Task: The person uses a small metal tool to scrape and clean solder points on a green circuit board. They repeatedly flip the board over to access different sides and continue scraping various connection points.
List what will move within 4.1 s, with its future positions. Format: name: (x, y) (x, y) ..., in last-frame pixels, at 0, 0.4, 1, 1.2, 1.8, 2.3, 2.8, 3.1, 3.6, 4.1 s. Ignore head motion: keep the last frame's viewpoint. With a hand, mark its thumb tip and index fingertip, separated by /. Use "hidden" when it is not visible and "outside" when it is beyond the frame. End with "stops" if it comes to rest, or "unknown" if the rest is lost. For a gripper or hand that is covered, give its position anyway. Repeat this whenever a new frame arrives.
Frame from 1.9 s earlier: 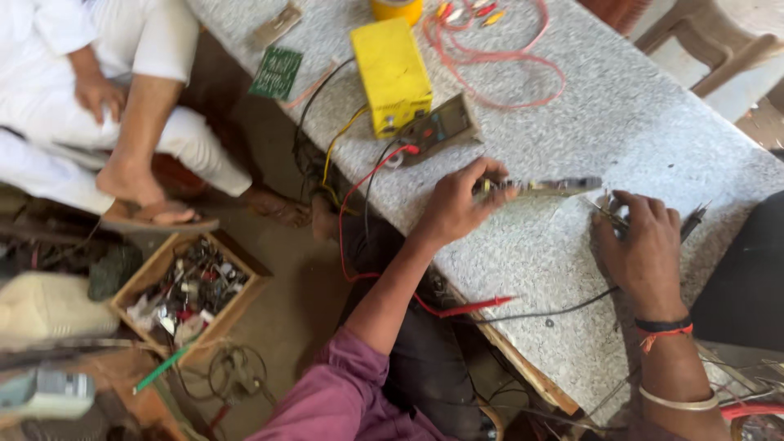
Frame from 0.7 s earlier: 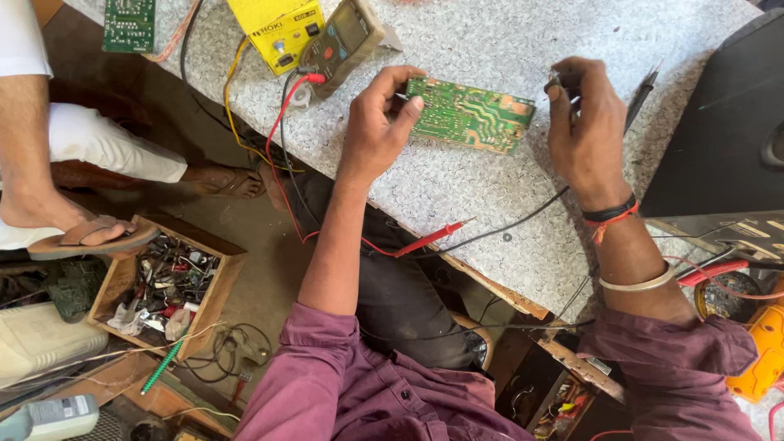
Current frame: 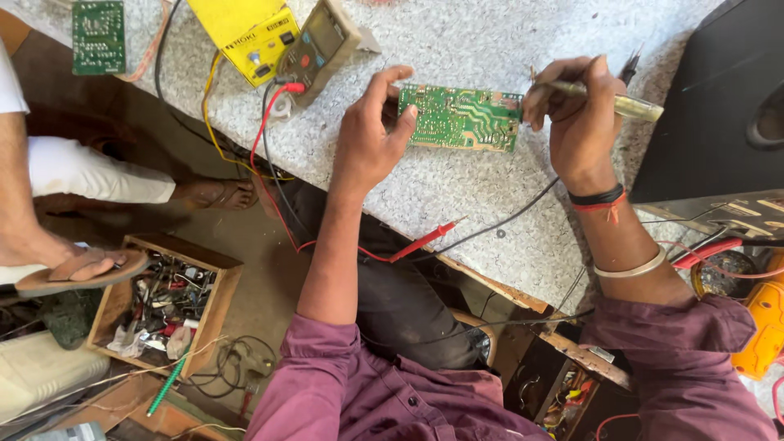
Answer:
small screwdriver with translucent handle: (597, 98) (534, 125) (527, 127) (526, 126) (518, 131) (521, 135) (560, 99) (557, 101) (538, 105) (527, 114)
right hand: (589, 68)/(550, 78) (500, 122)/(498, 121) (489, 130)/(488, 123) (491, 125)/(488, 119) (483, 133)/(483, 124) (485, 137)/(484, 127) (537, 82)/(521, 96) (533, 82)/(518, 96) (502, 97)/(499, 90) (494, 112)/(493, 98)

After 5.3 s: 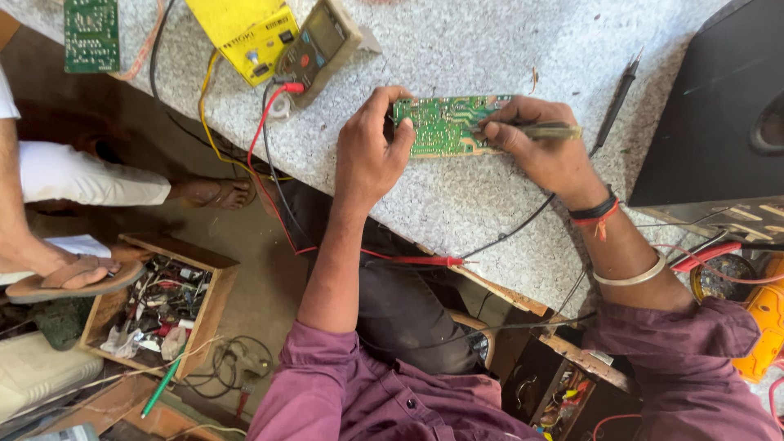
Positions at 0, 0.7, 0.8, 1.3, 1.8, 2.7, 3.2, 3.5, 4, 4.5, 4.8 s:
small screwdriver with translucent handle: (529, 130) (524, 133) (523, 135) (522, 135) (522, 135) (522, 135) (522, 135) (521, 133) (520, 140) stops
left hand: (409, 119)/(406, 94) (406, 120)/(408, 96) (406, 121)/(407, 97) (406, 121)/(408, 95) (405, 121)/(407, 94) (405, 120)/(406, 93) (405, 120)/(406, 93) (405, 120)/(406, 93) (405, 118)/(403, 90) (441, 146)/(408, 84) (436, 149)/(408, 92)
right hand: (489, 127)/(488, 125) (484, 133)/(486, 127) (484, 136)/(486, 130) (483, 139)/(486, 132) (483, 143)/(482, 130) (485, 144)/(481, 129) (482, 142)/(479, 129) (480, 141)/(480, 128) (488, 147)/(479, 133) stops

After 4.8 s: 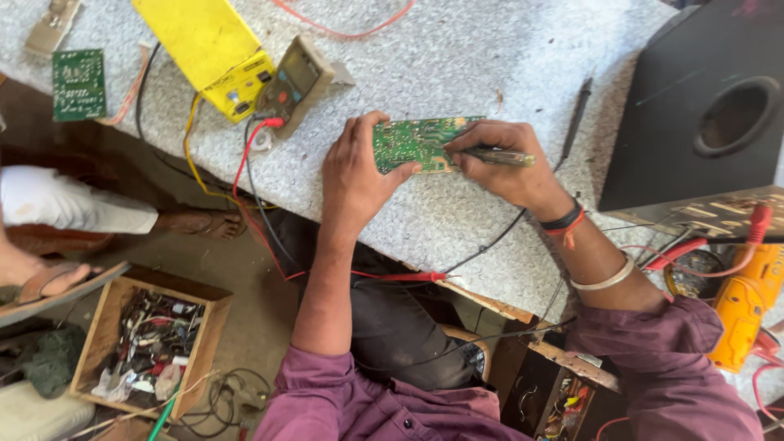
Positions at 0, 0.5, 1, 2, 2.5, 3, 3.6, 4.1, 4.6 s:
right hand: (462, 161)/(452, 149) (456, 162)/(449, 151) (450, 158)/(448, 148) (458, 149)/(459, 142) (454, 153)/(460, 147) (452, 155)/(455, 148) (449, 153)/(450, 145) (450, 159)/(446, 148) (460, 157)/(455, 148)

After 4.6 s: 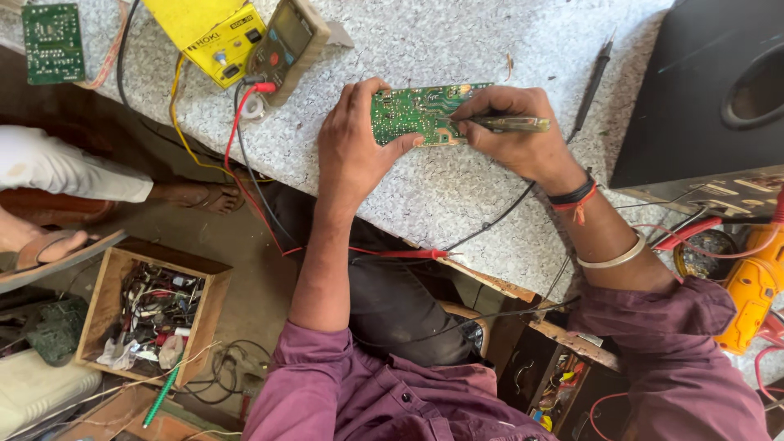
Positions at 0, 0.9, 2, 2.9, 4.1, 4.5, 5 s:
long green circuit board: (431, 116) (414, 119) (416, 116) (434, 113) (450, 100) (452, 93) (454, 116)
small screwdriver with translucent handle: (499, 123) (485, 126) (515, 95) (507, 109) (521, 88) (525, 75) (551, 84)
left hand: (419, 141)/(382, 87) (409, 143)/(375, 90) (404, 139)/(369, 87) (415, 131)/(382, 83) (431, 115)/(402, 73) (435, 111)/(405, 69) (434, 127)/(408, 91)
right hand: (465, 129)/(460, 119) (452, 134)/(449, 124) (473, 91)/(469, 119) (473, 104)/(476, 79) (485, 90)/(493, 56) (488, 83)/(496, 50) (521, 54)/(495, 53)

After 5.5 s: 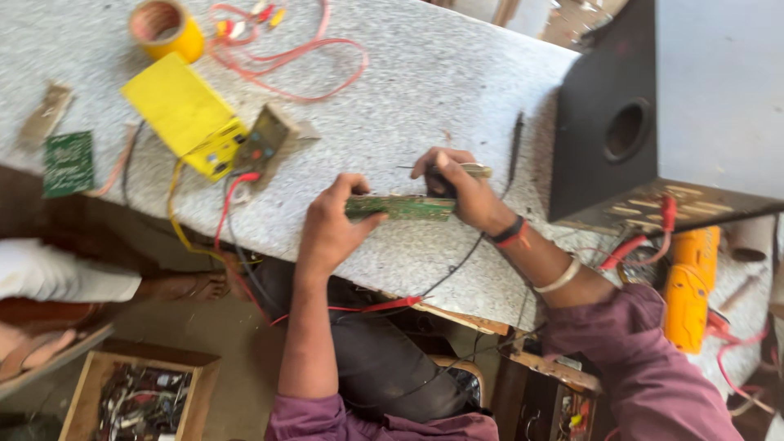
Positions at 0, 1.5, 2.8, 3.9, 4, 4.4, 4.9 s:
long green circuit board: (399, 208) (385, 215) (390, 205) (423, 169) (423, 172) (418, 192) (410, 202)
small screwdriver with translucent handle: (451, 169) (447, 177) (450, 163) (470, 130) (471, 133) (469, 155) (459, 167)
left hand: (385, 217)/(363, 188) (372, 225)/(349, 203) (380, 219)/(354, 180) (411, 160)/(385, 134) (410, 162)/(384, 136) (398, 185)/(376, 159) (392, 198)/(371, 169)
right hand: (435, 150)/(410, 175) (415, 158)/(403, 185) (415, 138)/(412, 146) (442, 130)/(438, 129) (442, 131)/(439, 132) (436, 150)/(431, 148) (426, 161)/(422, 156)

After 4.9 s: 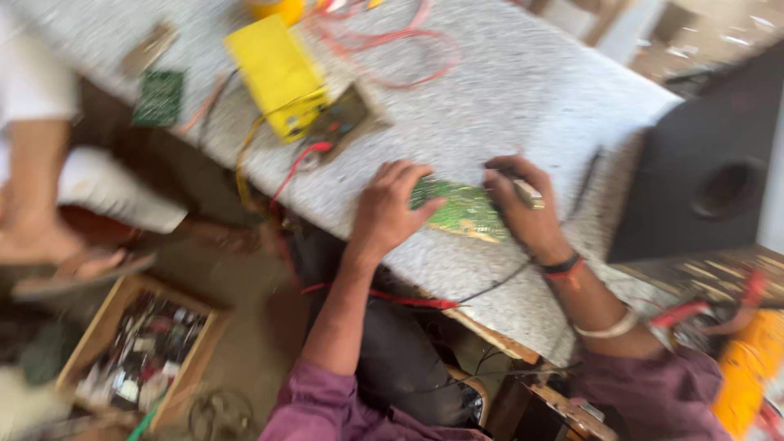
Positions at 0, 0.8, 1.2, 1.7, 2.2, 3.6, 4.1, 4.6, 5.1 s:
long green circuit board: (461, 209) (492, 191) (475, 195) (454, 202) (439, 207) (430, 207) (427, 192) (442, 183) (446, 191)
small screwdriver with translucent handle: (519, 187) (554, 162) (523, 186) (486, 202) (462, 206) (452, 207) (459, 196) (526, 189) (529, 192)
left hand: (443, 201)/(431, 168) (485, 180)/(464, 141) (467, 188)/(450, 151) (443, 199)/(432, 171) (435, 204)/(425, 175) (425, 205)/(412, 176) (420, 199)/(404, 171) (422, 191)/(408, 170) (432, 204)/(420, 179)
right hand: (487, 174)/(483, 167) (524, 155)/(520, 153) (486, 189)/(493, 159) (452, 228)/(460, 174) (436, 250)/(443, 175) (427, 239)/(430, 180) (428, 222)/(447, 161) (501, 177)/(493, 170) (507, 179)/(495, 177)

